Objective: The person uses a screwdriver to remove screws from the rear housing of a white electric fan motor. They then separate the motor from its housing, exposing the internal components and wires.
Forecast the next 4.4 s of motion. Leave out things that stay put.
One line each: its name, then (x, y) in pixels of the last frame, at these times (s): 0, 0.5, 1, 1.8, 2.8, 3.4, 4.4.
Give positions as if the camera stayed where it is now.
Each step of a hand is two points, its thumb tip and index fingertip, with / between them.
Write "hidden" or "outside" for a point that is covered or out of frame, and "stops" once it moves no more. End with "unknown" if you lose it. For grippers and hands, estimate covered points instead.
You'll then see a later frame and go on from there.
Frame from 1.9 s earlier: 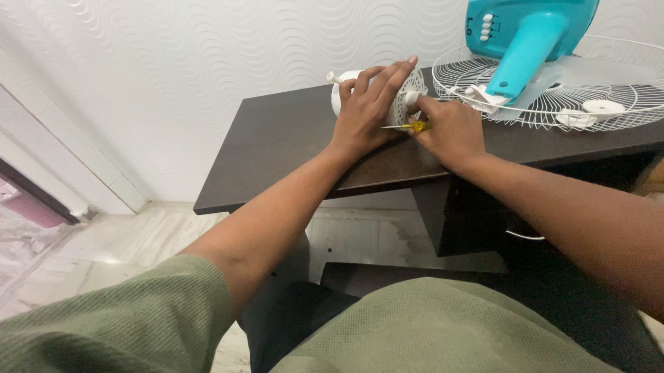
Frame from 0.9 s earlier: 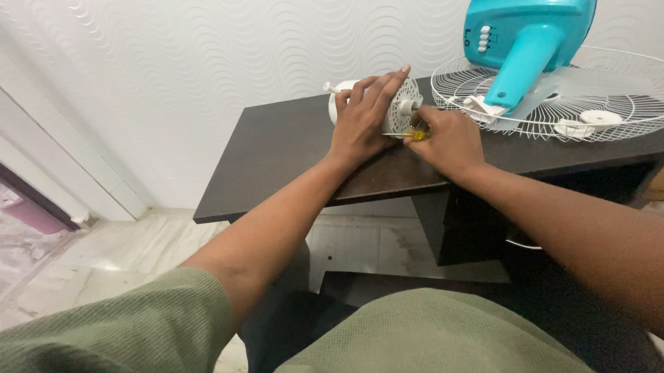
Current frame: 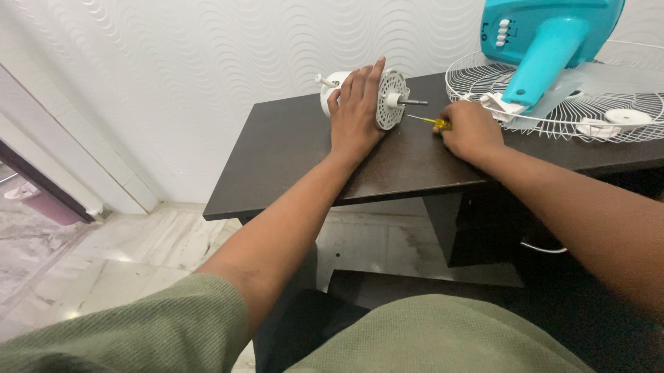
yellow-handled screwdriver: (437, 122) (441, 121) (440, 123) (424, 102) (414, 110) (417, 108) (421, 110)
left hand: (394, 118)/(379, 60) (390, 117)/(380, 62) (392, 121)/(381, 63) (393, 116)/(383, 68) (394, 116)/(392, 71) (400, 119)/(395, 69) (402, 122)/(397, 70)
right hand: (439, 131)/(441, 126) (453, 128)/(446, 122) (456, 130)/(446, 122) (427, 111)/(427, 98) (421, 116)/(420, 109) (425, 119)/(418, 103) (420, 117)/(426, 106)

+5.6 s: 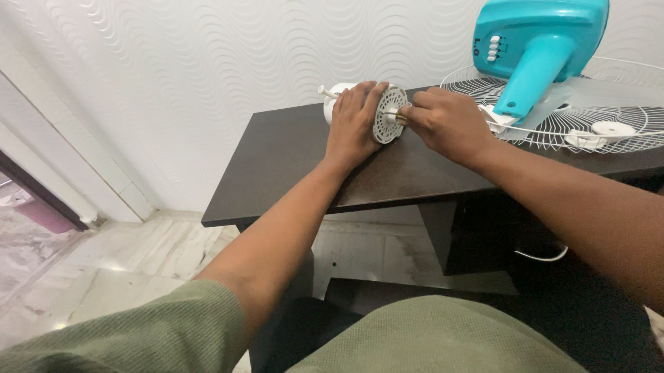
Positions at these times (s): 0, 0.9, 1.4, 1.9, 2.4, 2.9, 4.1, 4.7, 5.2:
yellow-handled screwdriver: (403, 117) (400, 117) (397, 135) (408, 118) (405, 116) (405, 118) (401, 116) stops
right hand: (404, 123)/(404, 115) (389, 122)/(402, 116) (406, 137)/(393, 129) (411, 124)/(418, 120) (411, 120)/(417, 120) (408, 120)/(412, 117) (409, 126)/(408, 111) (393, 112)/(399, 105) (393, 119)/(396, 109)

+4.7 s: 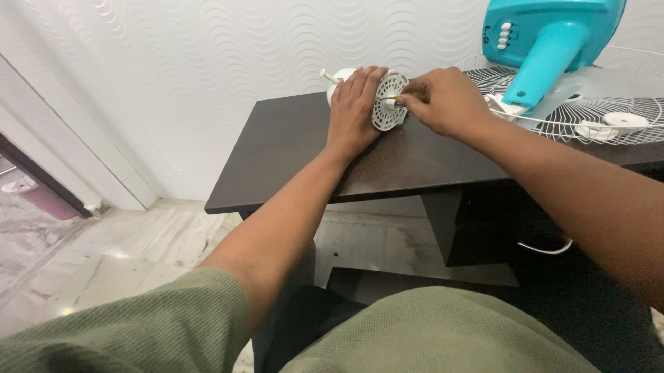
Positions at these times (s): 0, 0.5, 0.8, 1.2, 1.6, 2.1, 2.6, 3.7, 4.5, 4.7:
right hand: (399, 99)/(405, 92) (399, 106)/(402, 96) (395, 101)/(411, 100) (401, 109)/(401, 101) (397, 106)/(413, 104) (398, 107)/(396, 99) (396, 95)/(411, 95) (392, 98)/(408, 96) (392, 99)/(407, 94) (394, 103)/(396, 97)

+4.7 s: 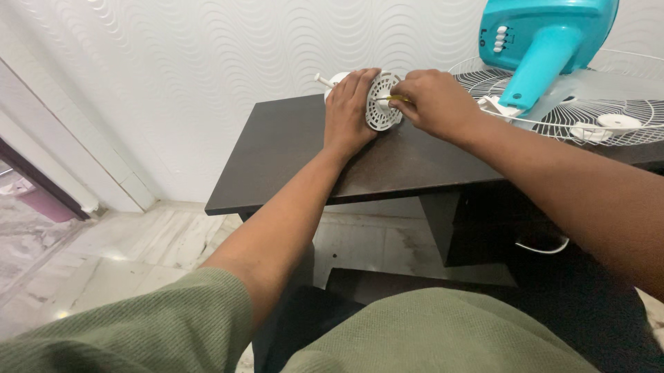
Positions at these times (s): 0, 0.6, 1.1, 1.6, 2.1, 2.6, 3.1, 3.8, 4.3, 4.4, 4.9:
yellow-handled screwdriver: (398, 97) (400, 99) (400, 101) (402, 103) (401, 101) (397, 113) (391, 112) (396, 106) (397, 107) stops
right hand: (392, 106)/(393, 99) (394, 99)/(409, 100) (394, 109)/(396, 102) (395, 104)/(404, 101) (395, 109)/(399, 100) (389, 120)/(393, 111) (393, 119)/(390, 111) (392, 103)/(402, 108) (385, 111)/(398, 98) (388, 109)/(401, 109) (390, 109)/(403, 104)

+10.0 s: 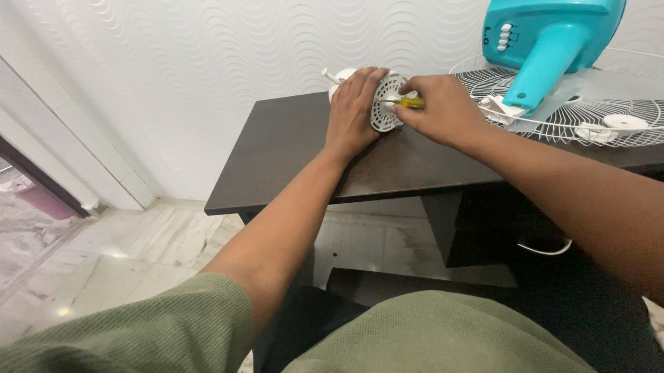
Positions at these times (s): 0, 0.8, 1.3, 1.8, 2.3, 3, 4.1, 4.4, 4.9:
right hand: (394, 107)/(401, 92) (398, 109)/(400, 95) (393, 106)/(407, 103) (398, 92)/(409, 97) (394, 99)/(407, 97) (392, 106)/(400, 95) (395, 104)/(407, 100) (390, 105)/(407, 98) (397, 100)/(407, 103)

